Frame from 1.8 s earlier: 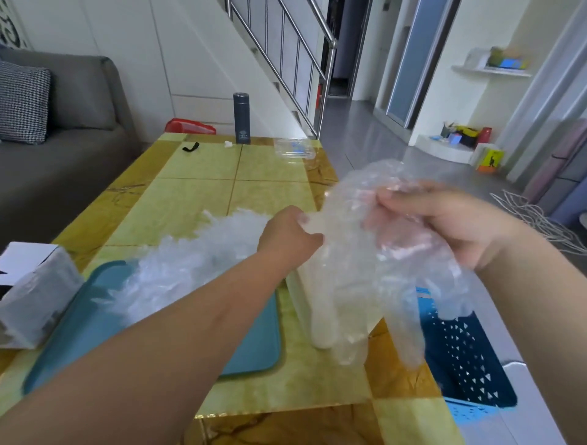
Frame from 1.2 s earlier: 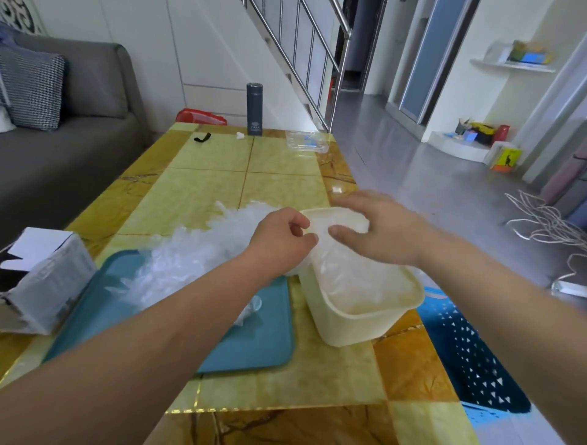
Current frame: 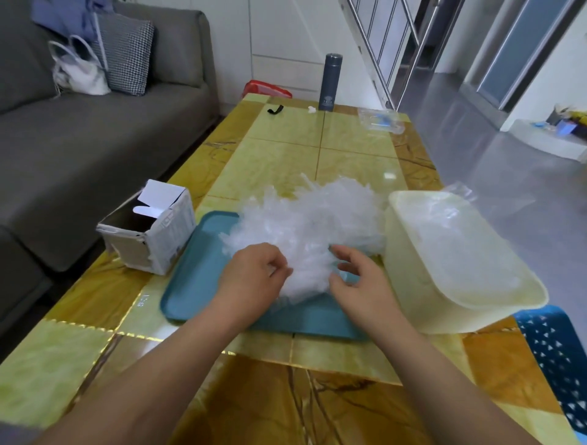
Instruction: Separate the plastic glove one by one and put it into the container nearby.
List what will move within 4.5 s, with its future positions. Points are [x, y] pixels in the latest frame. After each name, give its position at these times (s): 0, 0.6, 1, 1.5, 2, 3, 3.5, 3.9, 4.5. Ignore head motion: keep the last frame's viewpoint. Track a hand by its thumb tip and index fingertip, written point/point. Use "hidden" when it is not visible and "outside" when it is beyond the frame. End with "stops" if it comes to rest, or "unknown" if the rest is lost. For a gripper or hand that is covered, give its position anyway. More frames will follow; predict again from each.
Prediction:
clear plastic glove: hidden [312, 275] [301, 261] [310, 268] [362, 286] [417, 222] [422, 215] [447, 231] [460, 271]
left hand: [287, 268]/[282, 271] [292, 265]/[292, 265] [262, 222]/[256, 227] [263, 233]/[281, 231] [303, 224]/[297, 202] [404, 165]/[407, 172] [426, 161]/[422, 168] [449, 179]/[450, 181] [434, 206]/[426, 185]
right hand: [333, 274]/[332, 245] [343, 280]/[339, 277] [343, 267]/[345, 283] [354, 246]/[346, 258] [404, 287]/[382, 277] [477, 191]/[485, 172] [424, 243]/[426, 227] [453, 231]/[445, 241] [441, 239]/[428, 208]

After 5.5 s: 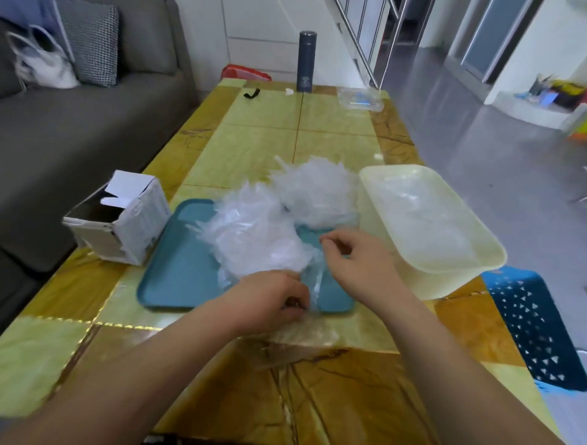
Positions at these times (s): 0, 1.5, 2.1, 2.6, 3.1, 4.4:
clear plastic glove: [303, 312] [317, 282] [280, 286] [415, 236] [484, 226] hidden
left hand: [301, 311]/[306, 307] [254, 234]/[256, 241] [251, 187]/[277, 213] [356, 168]/[358, 178] [390, 186]/[385, 170] [300, 238]/[298, 229]
right hand: [327, 241]/[321, 250] [314, 249]/[306, 257] [317, 238]/[312, 249] [445, 193]/[441, 213] [505, 155]/[497, 169] [421, 215]/[408, 200]

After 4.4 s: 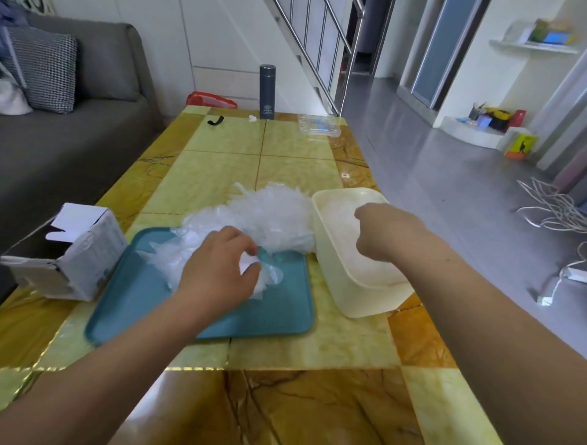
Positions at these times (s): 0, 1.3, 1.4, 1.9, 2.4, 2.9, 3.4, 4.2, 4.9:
clear plastic glove: hidden [240, 297] [241, 305] [244, 337] [263, 345] [224, 331] [239, 299] [274, 271] [338, 210]
left hand: [257, 263]/[255, 254] [206, 254]/[202, 253] [190, 249]/[191, 251] [220, 261]/[217, 272] [212, 273]/[216, 276] [223, 280]/[229, 281] [201, 248]/[202, 251] [246, 235]/[250, 233] [315, 156]/[324, 150]
right hand: [366, 235]/[356, 222] [273, 275]/[272, 298] [276, 274]/[277, 277] [256, 289]/[254, 291] [259, 310]/[256, 313] [239, 305]/[239, 304] [272, 280]/[271, 279] [287, 227]/[287, 232] [378, 200]/[383, 165]

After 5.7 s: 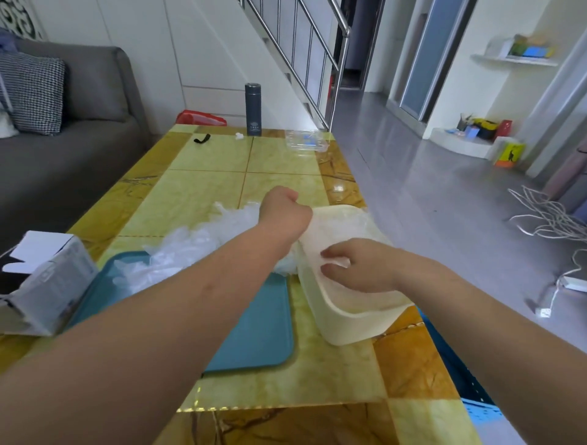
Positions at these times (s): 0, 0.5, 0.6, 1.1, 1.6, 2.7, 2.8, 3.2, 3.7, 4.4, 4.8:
clear plastic glove: hidden hidden hidden hidden [197, 323] [212, 345] [214, 346] [212, 350] [194, 356] [199, 284] [309, 237]
left hand: [307, 212]/[296, 195] [205, 294]/[202, 282] [197, 323]/[191, 299] [183, 306]/[184, 309] [194, 320]/[195, 302] [179, 320]/[186, 311] [177, 315]/[185, 315] [155, 277]/[150, 287] [164, 276]/[176, 311] [140, 232]/[147, 241] [251, 186]/[258, 194]
right hand: [322, 264]/[320, 246] [298, 257]/[284, 234] [254, 272]/[237, 254] [212, 326]/[219, 280] [217, 286]/[218, 319] [229, 315]/[237, 320] [227, 316]/[243, 321] [224, 321]/[238, 320] [216, 300]/[221, 298] [242, 233]/[239, 260] [343, 186]/[364, 204]

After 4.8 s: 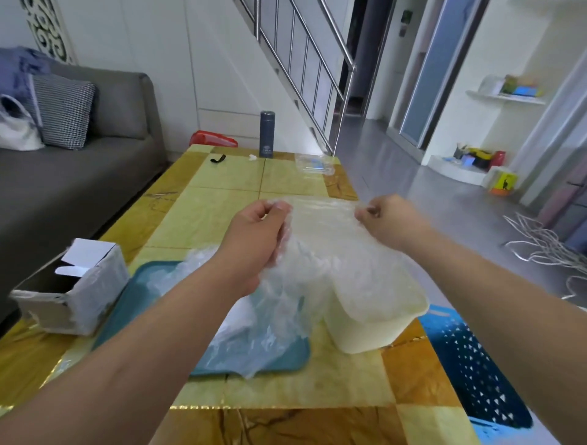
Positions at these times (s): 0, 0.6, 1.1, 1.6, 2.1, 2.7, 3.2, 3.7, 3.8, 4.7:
clear plastic glove: [330, 252] [324, 242] [375, 251] [349, 260] [351, 282] [361, 271] hidden hidden hidden hidden
clear plastic glove: [257, 335] [257, 335] [257, 335] [257, 335] [257, 335] [257, 335] [257, 335] [254, 354] [255, 354] [238, 368]
left hand: [285, 207]/[291, 214] [305, 196]/[307, 203] [331, 211]/[330, 221] [307, 221]/[308, 227] [315, 248]/[307, 258] [350, 278]/[343, 291] [293, 296]/[297, 288] [259, 364]/[248, 360] [258, 379]/[255, 366] [218, 321]/[221, 314]
right hand: [358, 209]/[376, 226] [345, 277]/[340, 269] [429, 256]/[427, 260] [346, 272]/[337, 255] [355, 262]/[341, 246] [348, 285]/[336, 291] [353, 260]/[350, 268] [270, 330]/[252, 313] [276, 346]/[253, 323] [258, 332]/[262, 345]

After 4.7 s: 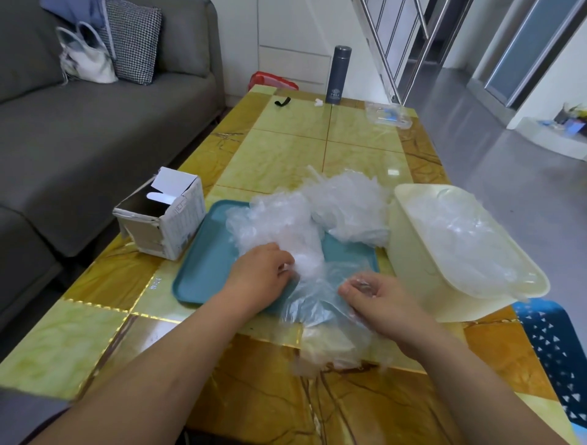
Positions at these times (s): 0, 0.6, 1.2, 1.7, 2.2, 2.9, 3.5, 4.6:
clear plastic glove: [326, 317] [321, 317] [337, 283] [419, 235] [464, 229] [447, 226] [459, 230] [459, 230]
left hand: [292, 267]/[294, 260] [311, 267]/[310, 272] [301, 242]/[308, 245] [394, 183]/[400, 191] [451, 179]/[453, 181] [421, 191]/[419, 184] [303, 279]/[298, 261] [305, 250]/[302, 254]
right hand: [339, 284]/[342, 298] [331, 291]/[330, 296] [394, 239]/[387, 243] [461, 201]/[463, 201] [510, 247]/[499, 221] [430, 243]/[421, 225] [352, 229]/[348, 238] [339, 267]/[339, 279]

